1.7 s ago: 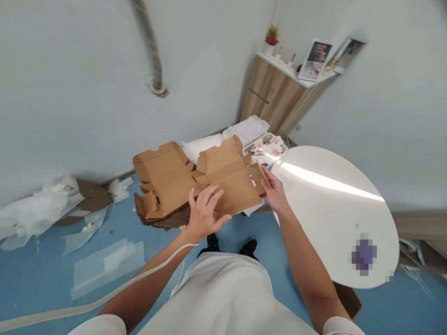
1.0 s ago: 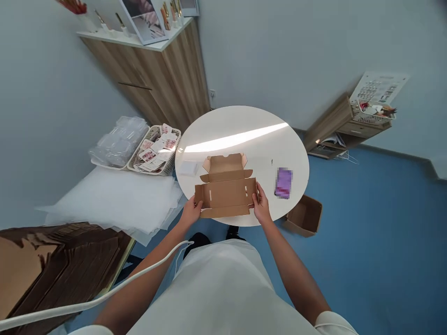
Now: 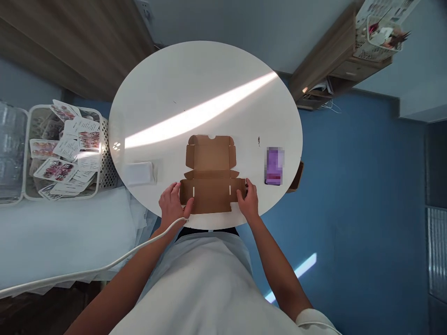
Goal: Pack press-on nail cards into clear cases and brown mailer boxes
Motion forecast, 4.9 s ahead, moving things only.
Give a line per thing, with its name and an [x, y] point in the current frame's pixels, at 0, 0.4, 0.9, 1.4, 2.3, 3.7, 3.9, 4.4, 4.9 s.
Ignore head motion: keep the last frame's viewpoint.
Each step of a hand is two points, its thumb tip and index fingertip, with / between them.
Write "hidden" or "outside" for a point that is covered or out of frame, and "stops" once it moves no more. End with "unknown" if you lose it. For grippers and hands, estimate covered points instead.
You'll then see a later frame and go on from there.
brown cardboard mailer box: [212, 181] [211, 181] [211, 177] [211, 176] [206, 179] [201, 186] [200, 187] [196, 192] [200, 189]
left hand: [191, 199]/[181, 183] [196, 211]/[203, 210] [194, 208]/[201, 206] [193, 205]/[202, 201] [195, 209]/[190, 178] [182, 200]/[183, 195] [182, 202]/[182, 197] [188, 223]/[180, 187] [188, 221]/[186, 186]
right hand: [240, 191]/[247, 178] [244, 189]/[245, 174] [227, 157]/[235, 147] [231, 161]/[230, 155] [220, 204]/[220, 176] [211, 215]/[212, 183] [210, 218]/[211, 185] unknown

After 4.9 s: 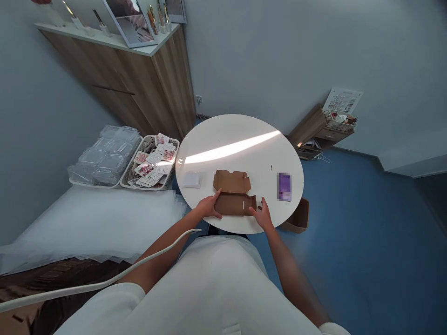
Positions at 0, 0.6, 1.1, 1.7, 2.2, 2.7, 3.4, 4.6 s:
brown cardboard mailer box: [233, 194] [232, 194] [233, 196] [239, 192] [242, 187] stops
white foam-wrapped case: [192, 179] [192, 179] [192, 179] [192, 179] [192, 179] [192, 179] [191, 180] [232, 184]
left hand: [221, 219]/[221, 192] [224, 220]/[223, 192] [225, 222]/[222, 193] [232, 218]/[226, 190] [232, 208]/[232, 196] [233, 208]/[227, 195] [188, 185]/[180, 182] [226, 191]/[221, 183]
right hand: [252, 207]/[263, 197] [245, 205]/[246, 200] [247, 205]/[249, 205] [249, 206]/[254, 199] [254, 201]/[254, 196] [254, 202]/[255, 196] [209, 191]/[211, 186] [237, 191]/[239, 187]

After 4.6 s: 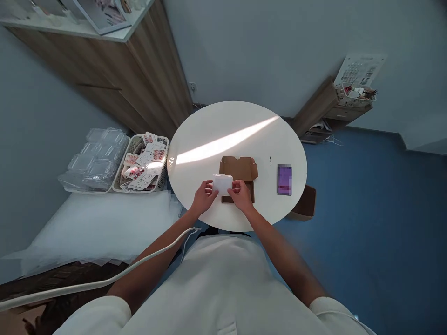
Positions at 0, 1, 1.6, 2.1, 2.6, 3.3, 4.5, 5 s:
brown cardboard mailer box: [239, 179] [239, 179] [239, 179] [239, 180] [240, 181] [239, 194] stops
white foam-wrapped case: [223, 184] [239, 191] [239, 191] [239, 191] [239, 191] hidden hidden hidden
left hand: [218, 191]/[214, 182] [229, 204]/[233, 194] [220, 180]/[218, 177] [216, 166]/[228, 174] [214, 169]/[228, 174] [229, 193]/[228, 188] [225, 210]/[221, 192] [227, 210]/[223, 190]
right hand: [230, 190]/[233, 185] [243, 200]/[241, 195] [258, 183]/[260, 179] [262, 167]/[252, 173] [270, 172]/[254, 174] [253, 192]/[252, 187] [253, 208]/[258, 193] [250, 208]/[256, 191]

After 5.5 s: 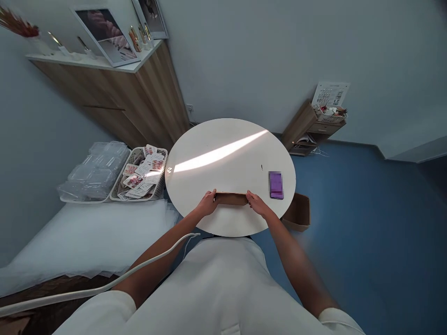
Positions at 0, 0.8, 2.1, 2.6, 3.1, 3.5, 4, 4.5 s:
brown cardboard mailer box: [231, 198] [232, 197] [234, 200] [235, 204] [235, 206] [263, 216] [317, 222] [330, 211]
left hand: [219, 199]/[217, 190] [218, 190]/[219, 188] [219, 209]/[220, 197] [224, 215]/[226, 204] [225, 208]/[221, 201] [252, 217]/[250, 207] [319, 225]/[310, 212] [322, 217]/[314, 210]

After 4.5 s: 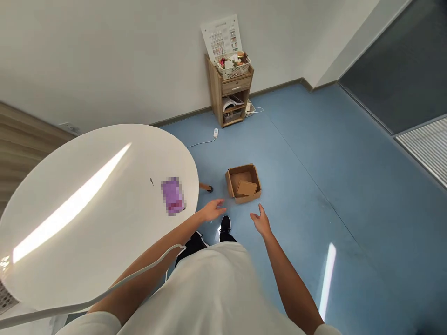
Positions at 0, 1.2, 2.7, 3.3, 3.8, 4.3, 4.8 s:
press-on nail card: hidden hidden outside outside [42, 325] [71, 311] [62, 315]
left hand: [227, 210]/[225, 201] outside outside outside [23, 318]/[49, 294] [49, 323]/[72, 310] [39, 321]/[62, 301]
right hand: [251, 213]/[259, 203] outside unknown

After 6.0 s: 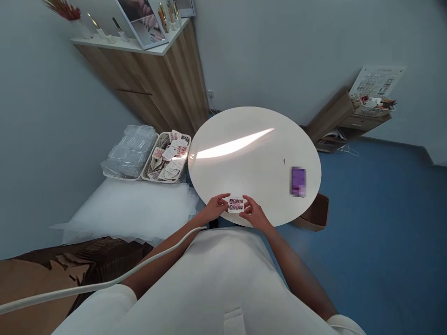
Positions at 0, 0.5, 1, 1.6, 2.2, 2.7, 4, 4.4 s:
press-on nail card: [236, 204] [237, 204] [225, 199] [208, 190] [207, 185] [205, 183] [205, 180] [205, 180]
left hand: [230, 207]/[231, 195] [231, 213]/[232, 196] [219, 208]/[219, 192] [203, 198]/[203, 186] [202, 195]/[203, 182] [201, 193]/[201, 181] [182, 218]/[178, 211] [156, 235]/[154, 225]
right hand: [241, 215]/[242, 197] [243, 214]/[243, 196] [230, 209]/[230, 192] [213, 198]/[214, 185] [208, 195]/[215, 182] [207, 194]/[215, 181] [211, 203]/[211, 200] [180, 207]/[180, 204]

